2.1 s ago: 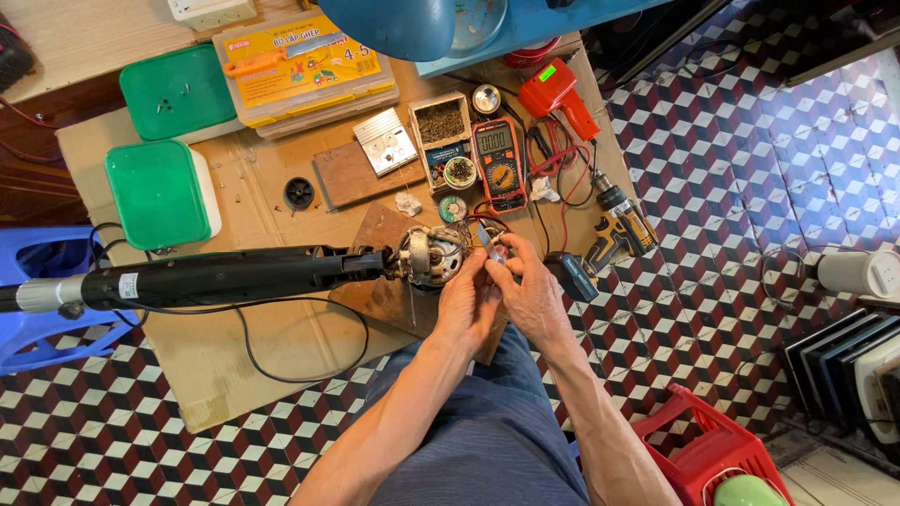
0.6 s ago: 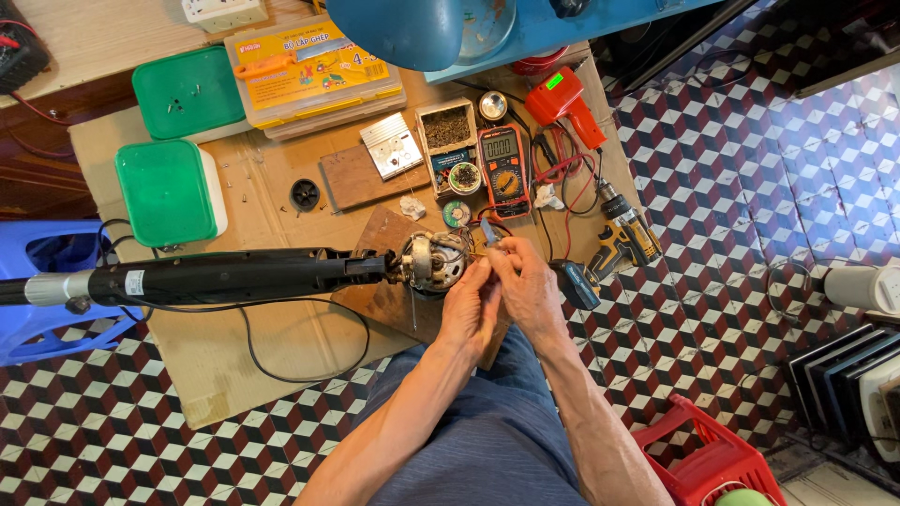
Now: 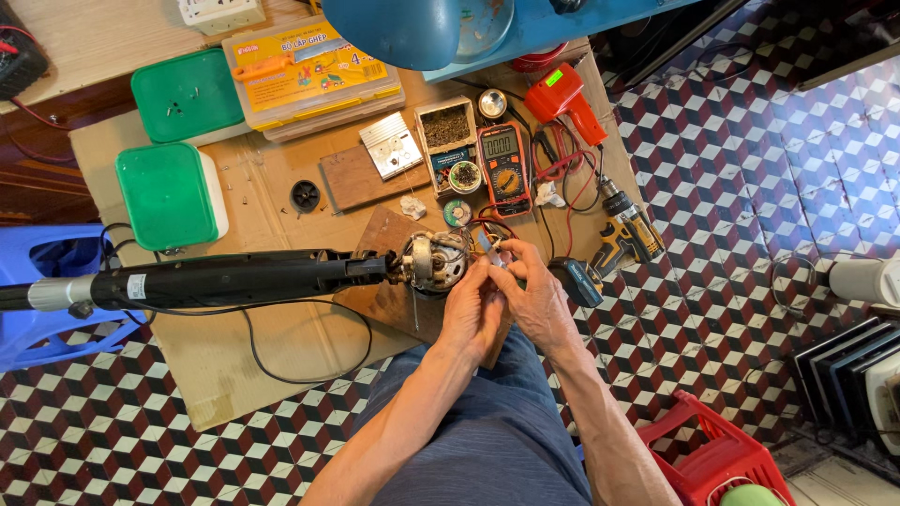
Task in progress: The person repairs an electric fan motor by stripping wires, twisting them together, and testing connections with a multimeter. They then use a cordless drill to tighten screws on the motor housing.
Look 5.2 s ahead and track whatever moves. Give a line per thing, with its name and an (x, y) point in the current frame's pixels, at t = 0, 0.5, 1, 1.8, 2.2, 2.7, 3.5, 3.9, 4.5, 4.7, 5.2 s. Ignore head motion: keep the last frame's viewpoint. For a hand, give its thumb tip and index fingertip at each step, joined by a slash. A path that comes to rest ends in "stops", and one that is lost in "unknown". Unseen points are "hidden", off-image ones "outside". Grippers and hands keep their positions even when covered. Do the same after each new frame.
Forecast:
green-handled utility knife: (494, 252) (498, 253) (498, 245) (564, 259) (575, 255) (579, 244) (586, 251) (576, 241) (581, 246) (581, 246) (582, 239)
left hand: (479, 259)/(491, 254) (483, 263)/(494, 256) (485, 264)/(496, 259) (500, 264)/(500, 255) (522, 274)/(514, 270) (484, 284)/(486, 286) (514, 247)/(514, 233) (510, 252)/(508, 235) stops
right hand: (494, 270)/(503, 244) (497, 269)/(505, 245) (500, 258)/(508, 247) (521, 252)/(516, 252) (520, 243)/(522, 257) (534, 238)/(525, 244) (528, 234)/(525, 237) stops

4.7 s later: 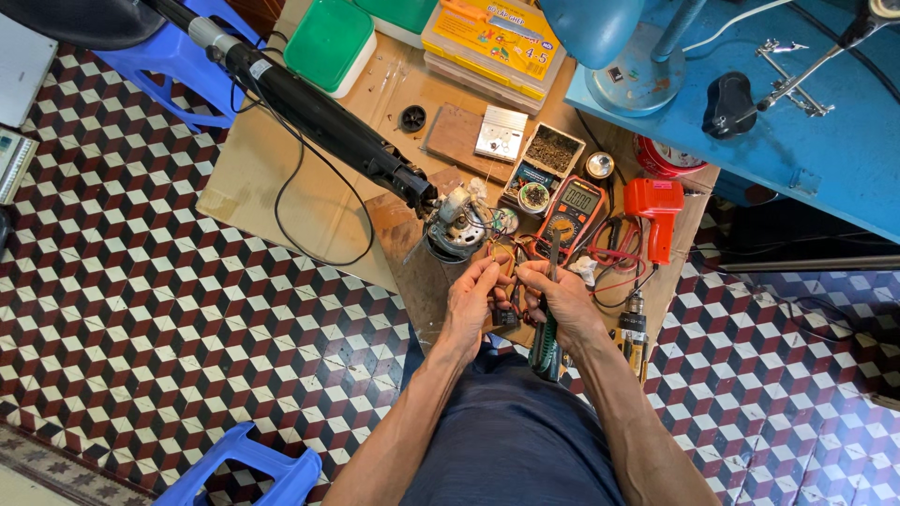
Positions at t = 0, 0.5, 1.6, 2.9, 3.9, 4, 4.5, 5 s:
green-handled utility knife: (550, 299) (558, 301) (572, 286) stops
red-handled scissors: hidden hidden (618, 249) (618, 249) (612, 243) (608, 245) (590, 248) (640, 278)
small black capacitor with yellow wires: (503, 318) (504, 315) (466, 323) (488, 316) (484, 317) (483, 320) (480, 322) (488, 310)
left hand: (494, 267)/(506, 257) (498, 267)/(509, 259) (498, 273)/(492, 270) (495, 265)/(496, 280) (481, 271)/(488, 283) (484, 272)/(490, 280) (487, 274)/(493, 284) (494, 270)/(502, 272)
right hand: (523, 269)/(520, 272) (531, 272)/(528, 277) (524, 299)/(529, 285) (637, 280)/(646, 281) (587, 247)/(612, 240) (582, 256)/(602, 251) (584, 237)/(579, 244) (619, 304)/(604, 287)

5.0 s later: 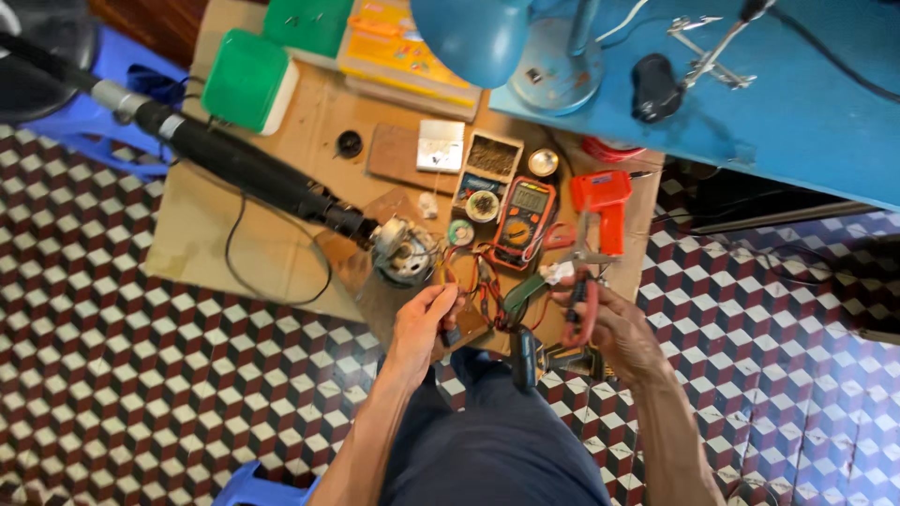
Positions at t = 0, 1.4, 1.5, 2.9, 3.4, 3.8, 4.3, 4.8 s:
red-handled scissors: (584, 285) (800, 328) (794, 335) (529, 351) (510, 355) (504, 362) (499, 356) (505, 362)
left hand: (449, 295)/(459, 292) (458, 312)/(463, 303) (459, 312)/(464, 303) (444, 307)/(450, 301) (430, 307)/(450, 300) (447, 310)/(455, 303) stops
right hand: (575, 308)/(562, 290) (793, 379)/(812, 334) (805, 380)/(778, 356) (524, 366)/(549, 368) (521, 363)/(542, 383) (506, 384)/(532, 362) (502, 384)/(535, 354) (519, 364)/(522, 380)

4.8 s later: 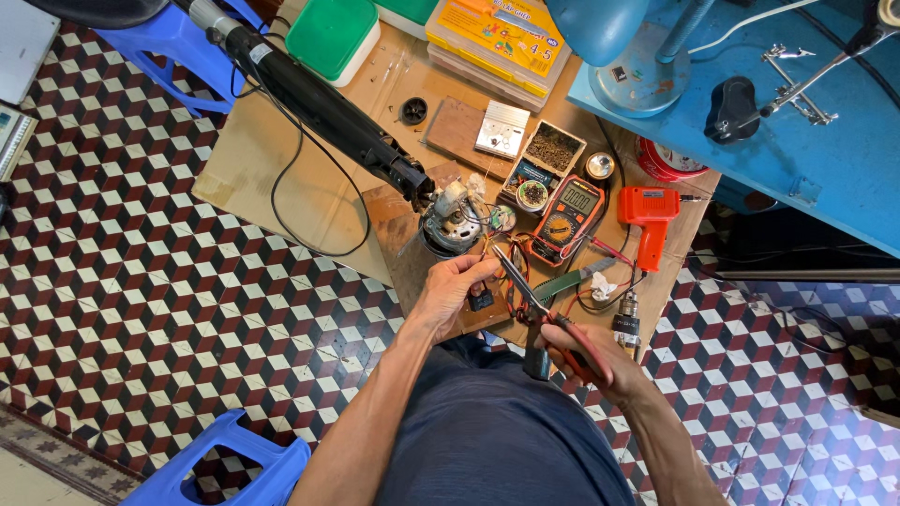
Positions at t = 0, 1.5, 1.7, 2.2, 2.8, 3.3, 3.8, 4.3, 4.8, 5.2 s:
red-handled scissors: (546, 315) (594, 296) (573, 323) (523, 320) (527, 323) (524, 316) (532, 314) (533, 312) (533, 316) (540, 333)
small black capacitor with yellow wires: (481, 299) (478, 301) (481, 299) (481, 301) (486, 281) (489, 288) (489, 296) stops
left hand: (494, 263)/(496, 265) (492, 271)/(492, 262) (492, 267)/(496, 265) (493, 272)/(498, 272) (499, 277)/(481, 249) (497, 269)/(494, 263) (496, 272)/(499, 265) (498, 272)/(500, 266) (500, 272)/(500, 270) (506, 275)/(507, 275)
right hand: (551, 328)/(545, 350) (578, 304)/(596, 330) (558, 332)/(583, 345) (510, 342)/(541, 327) (511, 343)/(544, 336) (509, 343)/(542, 328) (516, 343)/(551, 335) (520, 343)/(553, 323) (519, 345)/(550, 327) (533, 349)/(543, 363)

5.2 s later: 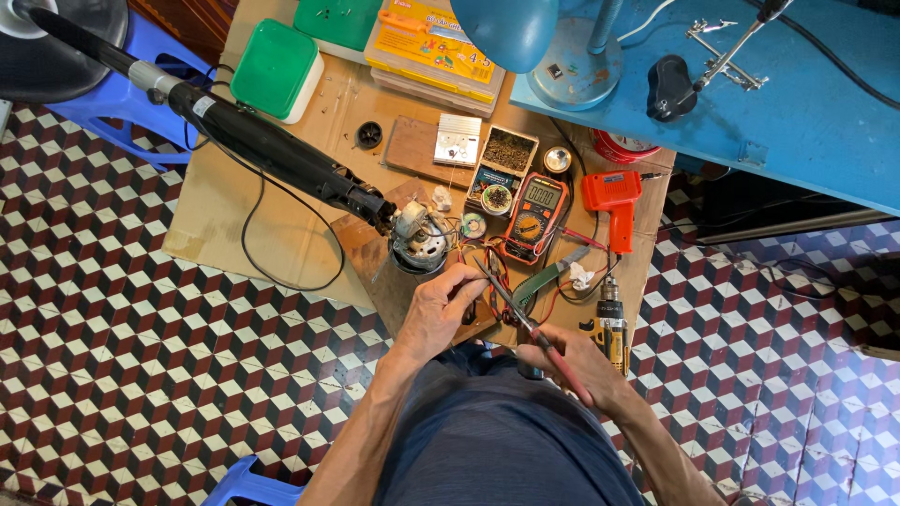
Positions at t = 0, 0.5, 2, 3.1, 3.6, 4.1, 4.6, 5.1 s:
red-handled scissors: (532, 329) (568, 297) (562, 276) stops
small black capacitor with yellow wires: (470, 312) (480, 326) (455, 268) stops
red and black multimeter test leads: (496, 277) (496, 277) (496, 277) (496, 277) (496, 277) (496, 277) (496, 277) (477, 278)
left hand: (481, 284)/(482, 283) (485, 294)/(495, 295) (488, 302)/(491, 291) (348, 63)/(381, 80) (384, 81)/(385, 53) (377, 79)/(382, 65) (344, 57)/(355, 67) (306, 166)/(323, 181)
right hand: (522, 351)/(536, 361) (578, 300)/(544, 330) (524, 318)/(535, 287) (374, 145)/(397, 116) (383, 189)/(417, 153) (334, 167)/(356, 138) (468, 213)/(475, 217) (481, 269)/(483, 269)

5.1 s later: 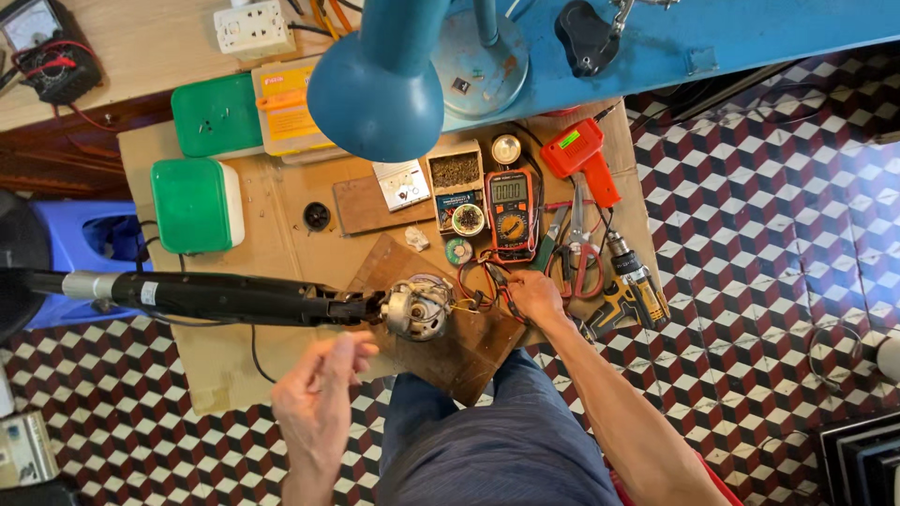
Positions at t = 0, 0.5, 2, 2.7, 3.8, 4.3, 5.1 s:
small black capacitor with yellow wires: (495, 304) (495, 304) (495, 304) (495, 304) (498, 311) (516, 347) (518, 381)
red and black multimeter test leads: (501, 281) (504, 278) (535, 290) (603, 274) (748, 254) (574, 309) (550, 316)
left hand: (344, 341)/(361, 337) (465, 409)/(469, 407) (570, 266)/(549, 275) (616, 321)/(613, 294) (503, 322)/(490, 318) (502, 333)/(500, 321) (514, 356)/(512, 332)
right hand: (509, 282)/(509, 278) (511, 315)/(505, 306) (543, 313)/(539, 304) (671, 222)/(643, 260) (766, 262)/(744, 258) (580, 329)/(567, 321) (555, 338)/(546, 333)

